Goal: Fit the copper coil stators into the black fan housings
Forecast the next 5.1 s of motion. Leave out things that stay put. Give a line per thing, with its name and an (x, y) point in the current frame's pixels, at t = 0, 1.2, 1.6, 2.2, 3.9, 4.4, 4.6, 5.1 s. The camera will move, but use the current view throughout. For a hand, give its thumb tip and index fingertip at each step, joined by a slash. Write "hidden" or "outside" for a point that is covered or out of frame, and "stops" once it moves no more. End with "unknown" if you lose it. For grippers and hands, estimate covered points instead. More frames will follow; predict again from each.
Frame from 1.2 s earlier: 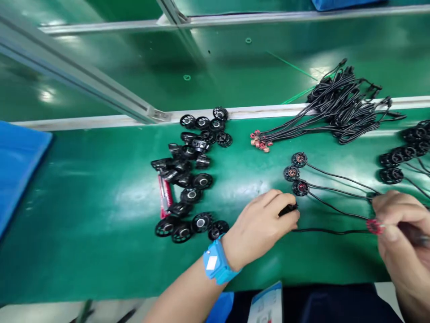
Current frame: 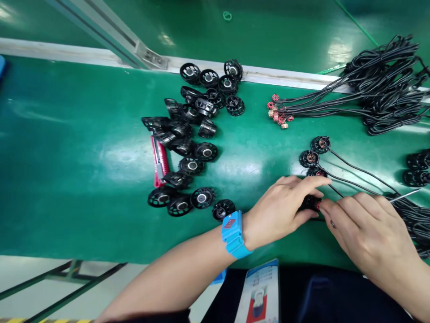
black fan housing: (310, 203) (315, 196) (319, 194) (316, 195) (349, 225) stops
copper coil stator with black cable: (318, 206) (321, 198) (320, 197) (319, 195) (344, 222) stops
copper coil stator with black cable: hidden hidden hidden hidden (302, 227) (333, 266) (336, 267) (340, 265)
thin screwdriver: (400, 197) (374, 220) (370, 221) (365, 222) (425, 290) (381, 287) (393, 293) (399, 295)
left hand: (315, 213)/(333, 185) (317, 208)/(319, 214) (317, 207)/(315, 210) (315, 211)/(315, 201) (311, 239)/(309, 227) (366, 311)/(337, 273) (370, 311)/(341, 277) (375, 322)/(342, 271)
right hand: (330, 214)/(324, 207) (364, 232)/(384, 233) unknown

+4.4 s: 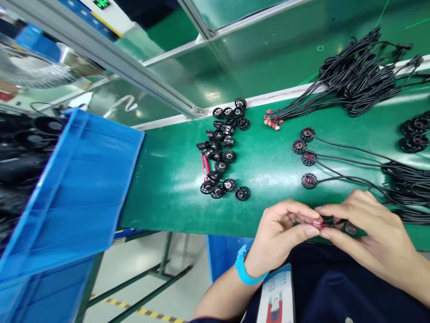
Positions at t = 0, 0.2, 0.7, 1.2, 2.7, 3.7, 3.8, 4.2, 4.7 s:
copper coil stator with black cable: (318, 223) (321, 222) (322, 219) (323, 215) (330, 217) (320, 209) (320, 210) (318, 211) (319, 216)
thin screwdriver: (351, 228) (359, 230) (360, 228) (364, 233) (369, 219) (363, 241) (362, 232) (355, 214) (357, 221)
left hand: (325, 235)/(315, 221) (328, 235)/(316, 222) (328, 239)/(316, 216) (333, 234)/(319, 227) (332, 227)/(323, 216) (321, 211)/(315, 206) (320, 213)/(316, 206) (323, 221)/(315, 204) (323, 228)/(317, 217)
right hand: (323, 228)/(320, 216) (327, 228)/(325, 220) (326, 222)/(325, 216) (332, 218)/(329, 212) (333, 220)/(329, 212) (339, 218)/(331, 214) (340, 214)/(331, 214) (329, 216)/(328, 203) (322, 222)/(316, 205)

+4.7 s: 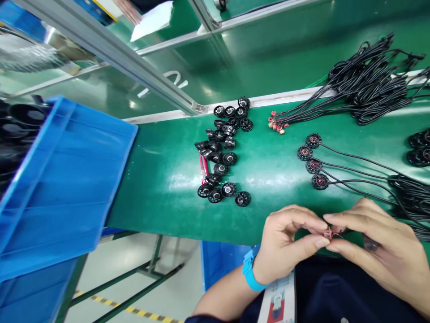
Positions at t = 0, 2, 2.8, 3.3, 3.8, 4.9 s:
black fan housing: (229, 189) hidden (296, 214) (294, 217) (298, 208) (311, 224)
copper coil stator with black cable: (329, 232) (361, 231) (310, 213) (310, 212) (311, 211) hidden
thin screwdriver: (371, 241) (403, 237) (370, 202) (365, 198) hidden hidden
left hand: (334, 246)/(328, 234) (306, 225)/(305, 196) (314, 221)/(312, 201) (313, 221)/(314, 210) (310, 221)/(314, 224) (329, 222)/(323, 208)
right hand: (331, 238)/(326, 220) (363, 225)/(361, 229) (321, 222)/(313, 214) (330, 231)/(318, 218) unknown

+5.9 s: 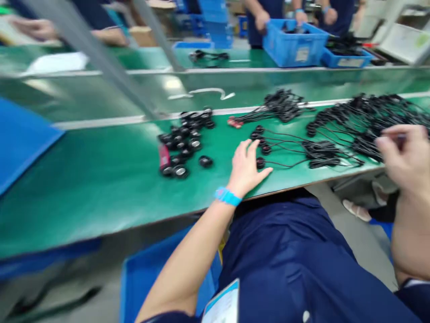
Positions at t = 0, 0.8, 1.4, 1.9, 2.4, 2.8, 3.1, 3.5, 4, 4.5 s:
black fan housing: (260, 163) (264, 151) (267, 153) (297, 137) hidden hidden hidden hidden hidden hidden
copper coil stator with black cable: (261, 163) (264, 151) (267, 153) (298, 138) hidden hidden hidden hidden hidden hidden
thin screwdriver: (400, 138) hidden hidden (400, 164) hidden hidden hidden hidden hidden (296, 95)
bunch of assembled fan housings with cables: (306, 151) (278, 155) (291, 173) (323, 165) (336, 154) (347, 143) (357, 138) (352, 115) hidden hidden
bundle of copper stators with black cables: (275, 108) (275, 108) (275, 108) (275, 108) (275, 108) (275, 108) (275, 108) (275, 108) (275, 108) (279, 122)
left hand: (271, 169)/(260, 142) (275, 159)/(262, 133) (274, 168)/(272, 133) (303, 150)/(306, 122) (314, 139)/(315, 115) (328, 135)/(328, 112) (336, 133)/(336, 111) (345, 136)/(347, 106) (251, 125)/(233, 108) (237, 138)/(241, 129)
right hand: (360, 145)/(369, 136) (316, 162)/(316, 139) (324, 171)/(321, 160) (349, 162)/(352, 156) (350, 155)/(360, 142) (366, 150)/(375, 141) (375, 147)/(384, 138) unknown

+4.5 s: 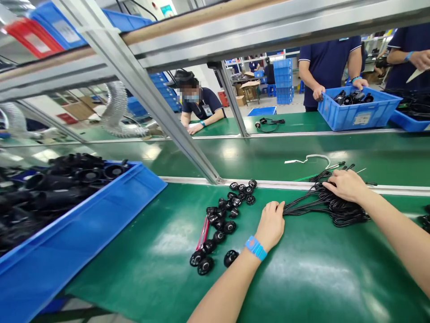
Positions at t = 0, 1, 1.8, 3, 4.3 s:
black fan housing: (231, 258) (231, 258) (265, 251) (275, 223) (275, 223)
thin screwdriver: (360, 171) hidden hidden (343, 256) (318, 259)
bundle of copper stators with black cables: (333, 199) (360, 257) hidden (362, 274) (342, 243)
copper coil stator with black cable: hidden hidden hidden (293, 255) (289, 245)
left hand: (279, 217)/(285, 204) (284, 254)/(294, 230) (254, 263)/(265, 249) (294, 265)/(297, 257) (288, 249)/(285, 248)
right hand: (326, 188)/(328, 181) (360, 229)/(354, 225) unknown

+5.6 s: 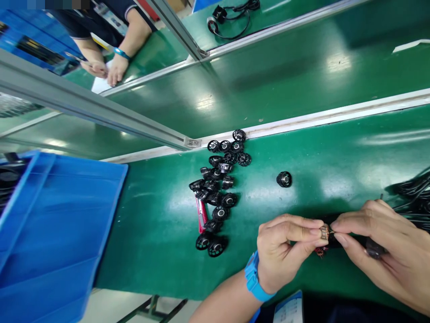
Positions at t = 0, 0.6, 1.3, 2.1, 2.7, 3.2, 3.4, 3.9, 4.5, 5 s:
thin screwdriver: (375, 246) (371, 248) (387, 278) (385, 275) (372, 276) (383, 269) (382, 276) (370, 280) (387, 269) (387, 267)
copper coil stator with black cable: (325, 232) (325, 237) (329, 240) (332, 243) (326, 243) (332, 241) (331, 241) (324, 245) (334, 244) (332, 242)
left hand: (331, 243)/(322, 242) (325, 244)/(322, 250) (339, 268)/(317, 223) (341, 260)/(332, 247) (329, 241)/(319, 240) (339, 257)/(323, 232) (336, 258)/(323, 224) (323, 258)/(319, 221) (337, 259)/(334, 247) (338, 256)/(332, 252)
right hand: (342, 234)/(333, 235) (336, 240)/(330, 224) (354, 245)/(337, 241) (345, 242)/(337, 240) (352, 252)/(331, 250) (348, 239)/(337, 237) (356, 246)/(339, 240) (364, 255)/(331, 249) (345, 237)/(340, 241) (347, 250)/(337, 241)

